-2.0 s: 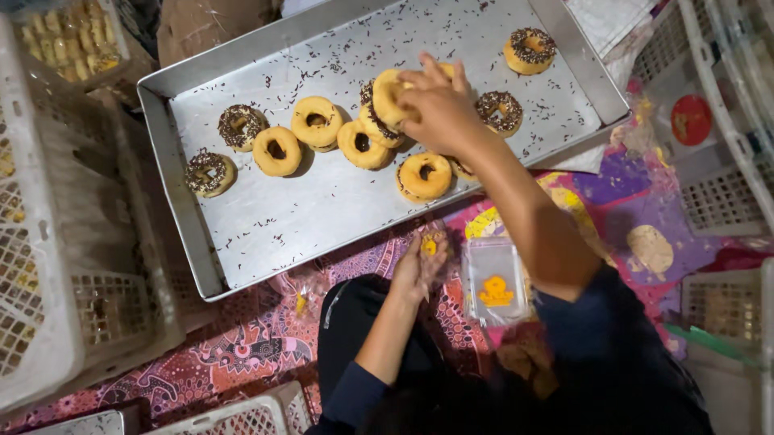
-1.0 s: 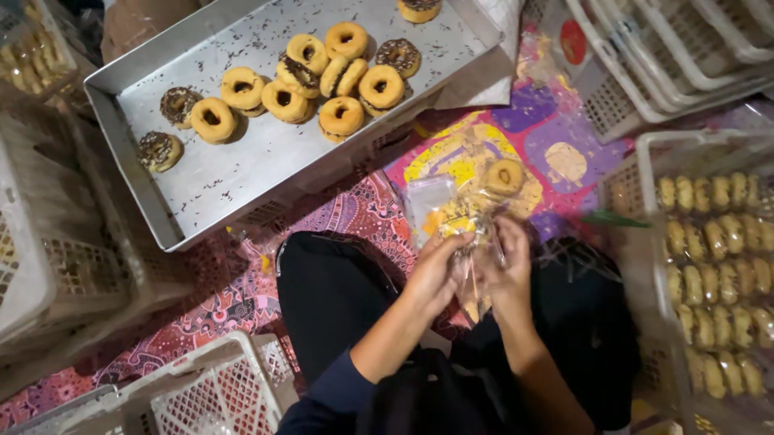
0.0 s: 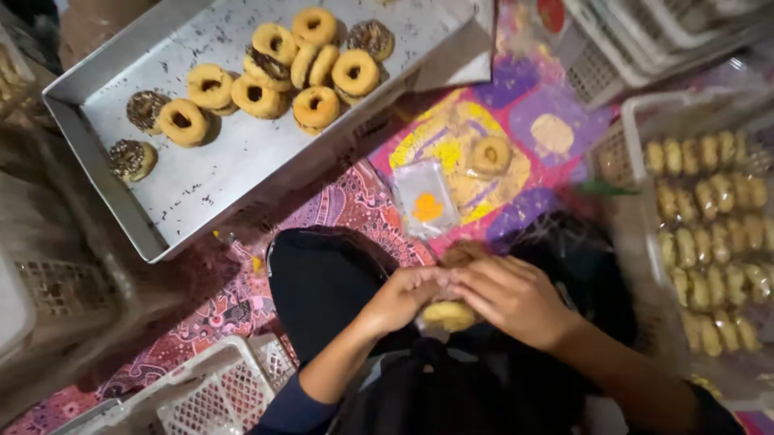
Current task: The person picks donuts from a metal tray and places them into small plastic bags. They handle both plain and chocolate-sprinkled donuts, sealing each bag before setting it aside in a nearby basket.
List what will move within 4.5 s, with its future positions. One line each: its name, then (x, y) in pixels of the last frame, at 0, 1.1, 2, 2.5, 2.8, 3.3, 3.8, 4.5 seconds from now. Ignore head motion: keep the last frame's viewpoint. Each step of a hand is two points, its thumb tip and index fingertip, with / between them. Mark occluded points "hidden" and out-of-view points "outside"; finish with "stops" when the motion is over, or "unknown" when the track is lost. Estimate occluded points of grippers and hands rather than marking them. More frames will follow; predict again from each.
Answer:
chocolate-sprinkled donut: (447, 315) (391, 306) (494, 151) (507, 158) (663, 214) outside hidden hidden
clear plastic bag with yellow logo: (446, 308) (390, 303) (491, 153) (505, 160) (663, 214) outside hidden hidden
donut in clear wrapper: (490, 155) (490, 155) (490, 155) (514, 151) (680, 187) outside hidden hidden
clear plastic bag with yellow logo: hidden hidden hidden hidden hidden hidden (445, 186) (421, 194)
left hand: (442, 286)/(461, 285) (361, 277)/(372, 271) (347, 278)/(356, 265) (329, 274)/(359, 261) (316, 268)/(350, 254) (331, 260)/(364, 246) (397, 210)/(400, 201) (410, 181)/(372, 152)
right hand: (478, 283)/(471, 266) (394, 271)/(385, 268) (497, 136)/(514, 131) (502, 156)/(514, 155) (653, 226)/(664, 206) outside (726, 235)/(755, 210) (404, 185)/(409, 186)

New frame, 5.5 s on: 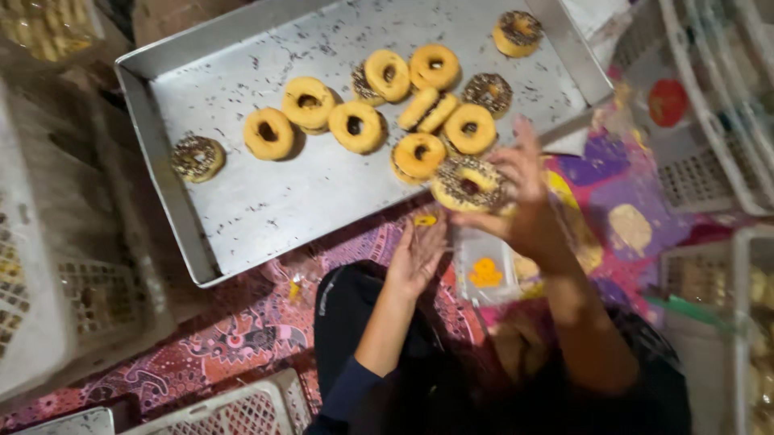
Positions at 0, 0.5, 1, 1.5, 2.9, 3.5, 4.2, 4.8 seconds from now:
chocolate-sprinkled donut: (468, 185) (521, 311) (536, 338) hidden (454, 339) (539, 265) (549, 257) (557, 251)
clear plastic bag with yellow logo: (424, 232) (528, 310) (547, 354) outside (455, 340) (539, 265) (548, 257) (555, 251)
clear plastic bag with yellow logo: hidden hidden hidden hidden (499, 277) (499, 277) (470, 283) (415, 232)
left hand: (407, 223)/(434, 220) (497, 296)/(505, 278) (537, 354)/(520, 314) (532, 424)/(538, 415) (418, 327)/(409, 333) (411, 274)/(411, 264) (464, 270)/(450, 229) (415, 228)/(434, 225)
right hand: (463, 222)/(522, 127) (531, 357)/(622, 322) (574, 361)/(567, 342) (603, 430)/(609, 409) (455, 341)/(456, 310) (534, 264)/(546, 247) (450, 251)/(449, 241) (471, 171)/(468, 137)

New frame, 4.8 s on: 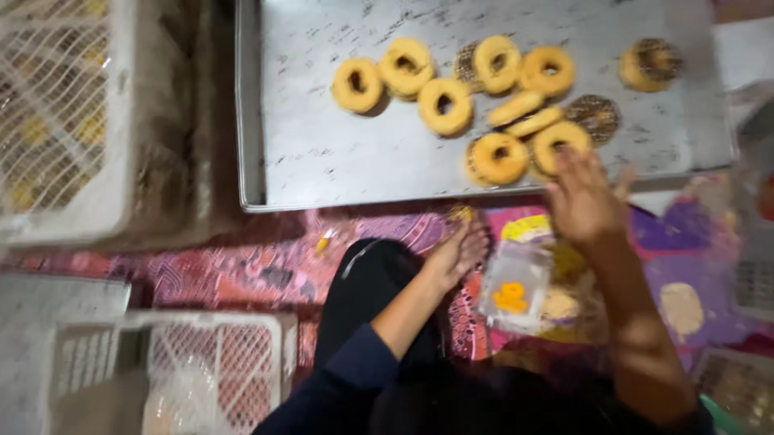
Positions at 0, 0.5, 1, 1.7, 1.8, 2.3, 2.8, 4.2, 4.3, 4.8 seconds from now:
chocolate-sprinkled donut: (561, 147) (606, 214) (547, 353) outside outside (508, 400) (457, 341) (623, 291) stops
clear plastic bag with yellow logo: (461, 226) (487, 240) (571, 368) outside outside outside (464, 353) (623, 291) stops
chocolate-sprinkled donut: (498, 157) (498, 157) (498, 157) (498, 157) (498, 157) (498, 157) (498, 157) (498, 157) (498, 157) (520, 168)
clear plastic bag with yellow logo: hidden hidden hidden (532, 302) (532, 302) (532, 302) (532, 302) (525, 302) (518, 285) (484, 245)
left hand: (462, 222)/(480, 228) (483, 232)/(505, 234) (553, 316)/(568, 313) (563, 398)/(572, 389) (569, 413)/(585, 421) outside (423, 310)/(427, 307) (508, 292)/(505, 236) (508, 270)/(476, 235) (476, 223)/(505, 233)
right hand: (549, 186)/(561, 150) (610, 240)/(620, 221) (582, 388)/(581, 335) (618, 429)/(619, 415) outside outside/(568, 430) (476, 311)/(468, 300) (514, 276)/(517, 280) (519, 286)/(516, 269) (513, 174)/(528, 167)

